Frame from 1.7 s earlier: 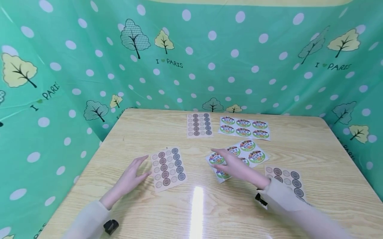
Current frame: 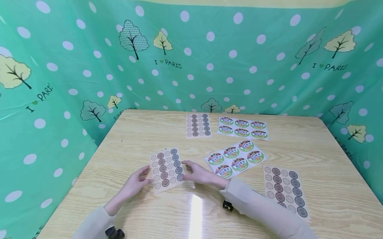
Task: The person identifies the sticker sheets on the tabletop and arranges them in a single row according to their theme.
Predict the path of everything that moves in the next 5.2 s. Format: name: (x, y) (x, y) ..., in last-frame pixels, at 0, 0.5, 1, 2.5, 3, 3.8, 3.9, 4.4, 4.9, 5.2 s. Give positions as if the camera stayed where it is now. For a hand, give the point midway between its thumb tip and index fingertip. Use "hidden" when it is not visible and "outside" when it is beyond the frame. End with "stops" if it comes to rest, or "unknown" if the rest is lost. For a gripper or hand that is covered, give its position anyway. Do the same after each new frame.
brown round-sticker sheet: (167, 169) (167, 169) (166, 169) (158, 166) (151, 163) (143, 158) (141, 157) (140, 156) stops
left hand: (147, 174) (147, 172) (146, 170) (138, 167) (133, 162) (125, 155) (124, 155) (121, 155) stops
right hand: (179, 171) (177, 172) (177, 170) (171, 165) (163, 164) (154, 160) (153, 160) (148, 160) stops

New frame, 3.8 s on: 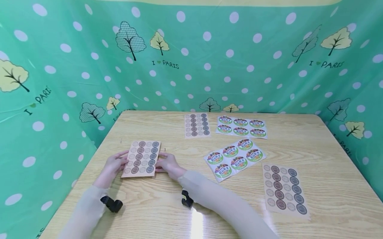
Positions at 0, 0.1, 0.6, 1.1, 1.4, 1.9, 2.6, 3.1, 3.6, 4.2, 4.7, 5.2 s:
left hand: (124, 157) (123, 156) (121, 156) (119, 155) (119, 155) (119, 157) (119, 157) (129, 149) (143, 145) (159, 140) (168, 138) (178, 135)
right hand: (153, 161) (152, 160) (148, 161) (145, 161) (145, 161) (145, 161) (146, 163) (154, 161) (164, 157) (179, 149) (193, 141) (200, 134)

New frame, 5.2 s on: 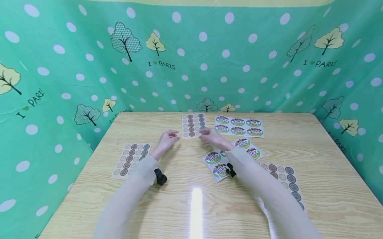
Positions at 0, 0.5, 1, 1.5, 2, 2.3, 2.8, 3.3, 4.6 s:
left hand: (176, 135) (182, 131) (182, 129) (180, 129) (179, 130) (181, 130) (182, 130) (181, 128) (179, 128)
right hand: (197, 135) (202, 131) (204, 129) (203, 129) (203, 129) (203, 130) (203, 130) (203, 128) (208, 130)

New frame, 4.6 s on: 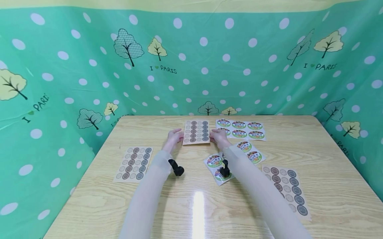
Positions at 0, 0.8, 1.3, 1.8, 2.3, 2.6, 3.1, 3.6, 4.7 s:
brown round-sticker sheet: (196, 132) (195, 134) (189, 137) (185, 142) (178, 148) (175, 151) (171, 155) (168, 159) (164, 163)
left hand: (181, 131) (179, 135) (173, 138) (168, 143) (161, 150) (158, 153) (153, 157) (150, 161) (146, 165)
right hand: (209, 132) (205, 137) (201, 139) (197, 144) (191, 151) (188, 153) (184, 158) (181, 162) (175, 167)

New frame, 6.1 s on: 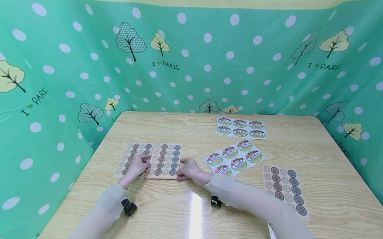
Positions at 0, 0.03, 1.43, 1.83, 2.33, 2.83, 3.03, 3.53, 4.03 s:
left hand: (147, 162) (147, 162) (160, 158) (176, 158) (195, 160) (213, 163) (218, 165) (233, 169) (245, 172)
right hand: (176, 169) (176, 169) (184, 171) (195, 170) (210, 168) (228, 167) (235, 168) (257, 170) (275, 176)

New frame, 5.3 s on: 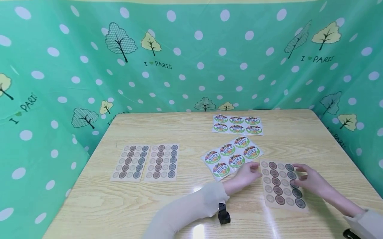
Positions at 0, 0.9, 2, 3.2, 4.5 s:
brown round-sticker sheet: (283, 185) (283, 185) (282, 185) (280, 182) (249, 172)
left hand: (260, 171) (262, 169) (261, 167) (261, 170) (232, 161)
right hand: (293, 175) (294, 178) (294, 178) (296, 176) (264, 168)

